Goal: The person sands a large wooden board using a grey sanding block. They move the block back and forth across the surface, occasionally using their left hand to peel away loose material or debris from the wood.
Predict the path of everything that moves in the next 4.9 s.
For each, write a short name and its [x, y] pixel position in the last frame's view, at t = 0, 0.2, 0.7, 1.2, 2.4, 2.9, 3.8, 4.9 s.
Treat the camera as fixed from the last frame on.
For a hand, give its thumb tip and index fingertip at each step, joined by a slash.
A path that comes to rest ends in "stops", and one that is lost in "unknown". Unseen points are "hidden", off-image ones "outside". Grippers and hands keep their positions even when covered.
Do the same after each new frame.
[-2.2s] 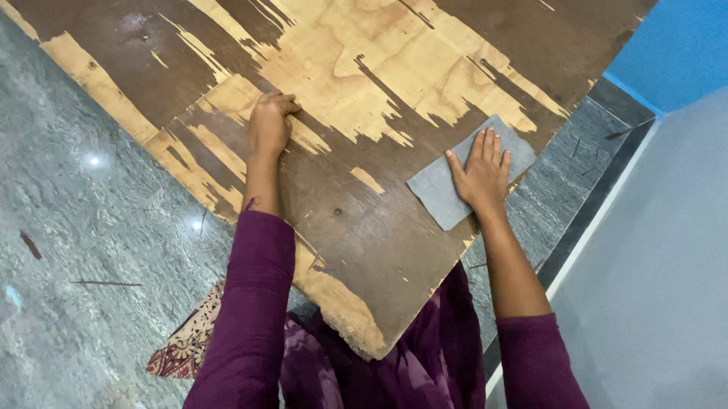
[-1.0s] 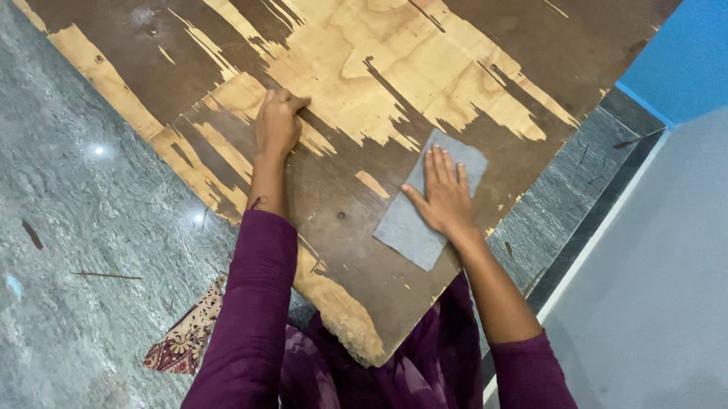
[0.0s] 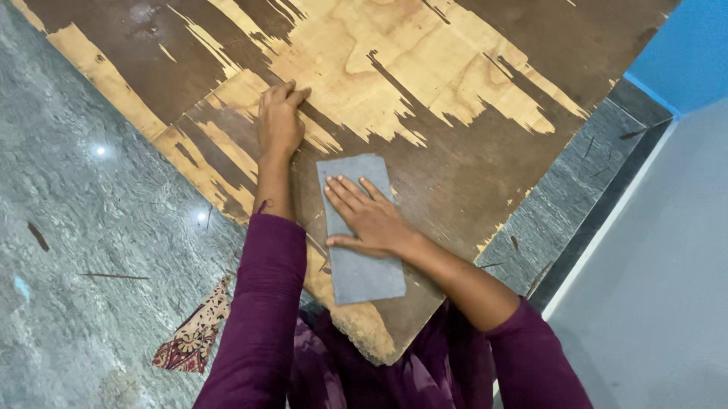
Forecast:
grey sanding sheet: [361, 229] [368, 201] [432, 212] [387, 230] [415, 240] [469, 158] [409, 227] [482, 205]
left hand: [290, 114]/[307, 93] [293, 109]/[306, 98] [294, 109]/[304, 100] [306, 107]/[315, 103] [320, 103]/[318, 98] [309, 84]/[303, 101] [303, 118]/[278, 79] [308, 101]/[309, 100]
right hand: [327, 243]/[329, 184] [334, 206]/[343, 155] [404, 202]/[430, 162] [354, 232]/[363, 181] [377, 232]/[402, 185] [440, 137]/[474, 110] [372, 222]/[395, 177] [451, 183]/[487, 156]

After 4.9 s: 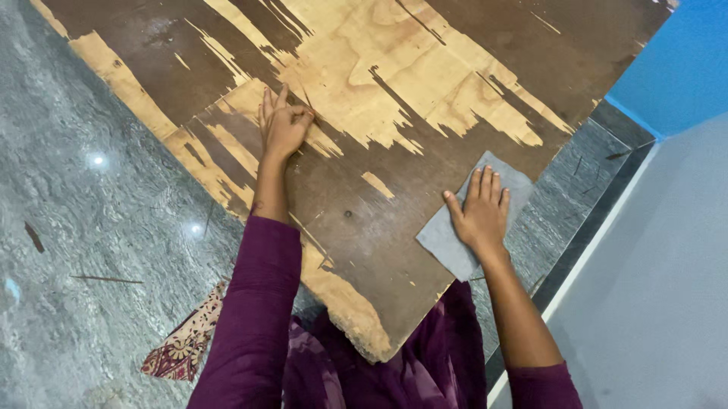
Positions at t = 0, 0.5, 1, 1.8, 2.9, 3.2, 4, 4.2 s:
grey sanding sheet: [475, 216] [389, 252] [456, 192] [385, 275] [451, 229] [394, 277] [453, 192] [461, 212]
left hand: [312, 114]/[313, 114] [311, 108]/[314, 121] [315, 117]/[315, 130] [308, 102]/[315, 121] [322, 134]/[319, 105] [337, 168]/[316, 108] [315, 127]/[304, 125] [311, 126]/[297, 118]
right hand: [446, 194]/[480, 170] [350, 258]/[360, 208] [427, 175]/[454, 144] [344, 276]/[363, 225] [418, 212]/[452, 182] [354, 274]/[380, 224] [422, 174]/[451, 145] [430, 194]/[462, 165]

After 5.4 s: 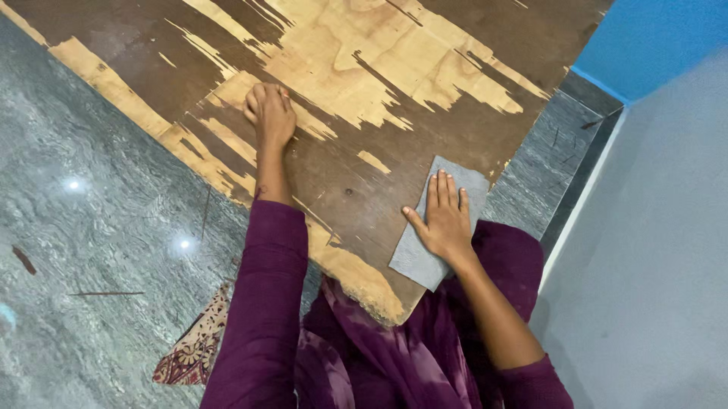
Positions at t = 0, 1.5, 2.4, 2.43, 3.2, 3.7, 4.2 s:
grey sanding sheet: [439, 223] [343, 225] [382, 242] [375, 243] [425, 158] [422, 219] [361, 203]
left hand: [285, 94]/[282, 92] [201, 101]/[199, 82] [319, 104]/[318, 97] [316, 103]/[316, 97] [306, 112]/[301, 102] [292, 111]/[294, 93] [308, 108]/[306, 105]
right hand: [406, 209]/[437, 176] [316, 243]/[300, 200] [354, 263]/[345, 214] [347, 261]/[336, 213] [396, 154]/[403, 119] [390, 219]/[399, 178] [332, 218]/[317, 178]

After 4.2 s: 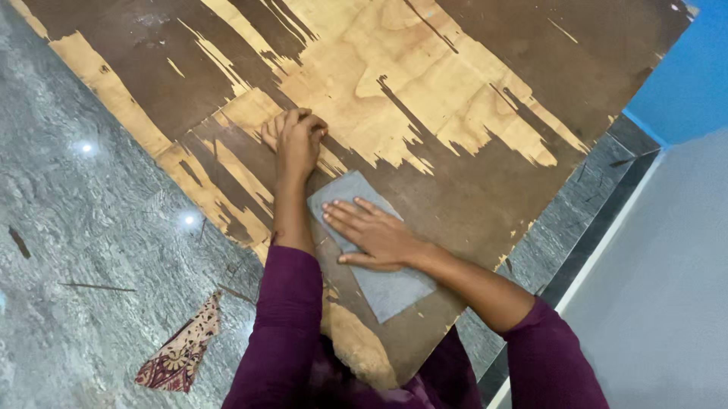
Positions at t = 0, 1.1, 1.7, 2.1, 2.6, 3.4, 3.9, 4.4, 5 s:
grey sanding sheet: [371, 247] [380, 296] [423, 195] [478, 228] [379, 297] [445, 234] [382, 298] [380, 205] [439, 269]
left hand: [325, 131]/[323, 128] [312, 127]/[312, 124] [304, 138]/[311, 110] [323, 125]/[312, 114] [311, 109]/[311, 119] [310, 112]/[313, 125] [312, 111]/[314, 120] [308, 109]/[314, 122] [313, 113]/[311, 117]
right hand: [339, 261]/[326, 213] [342, 321]/[336, 262] [390, 194]/[397, 151] [446, 223]/[463, 184] [341, 311]/[340, 256] [416, 224]/[426, 187] [344, 308]/[344, 256] [348, 203]/[352, 161] [413, 259]/[425, 221]

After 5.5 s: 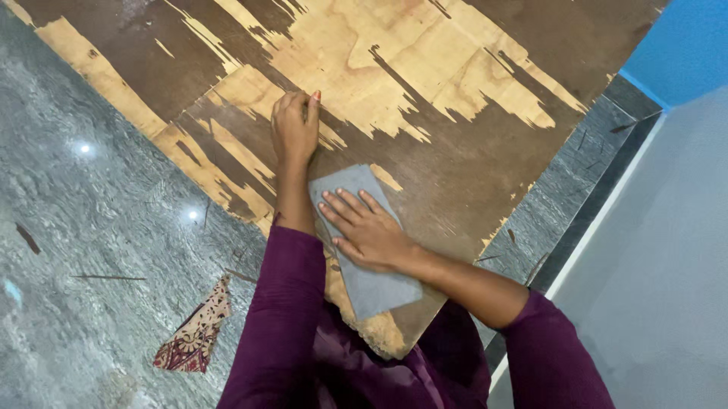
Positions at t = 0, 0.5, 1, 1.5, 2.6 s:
grey sanding sheet: [365, 241] [444, 172] [447, 249] [439, 228] [387, 243]
left hand: [317, 95]/[308, 98] [318, 95]/[309, 98] [315, 90]/[310, 95] [315, 91]/[310, 94] [390, 269]/[379, 232]
right hand: [335, 240]/[322, 203] [425, 155]/[436, 124] [421, 233]/[440, 198] [427, 211]/[436, 176] [418, 226]/[428, 179]

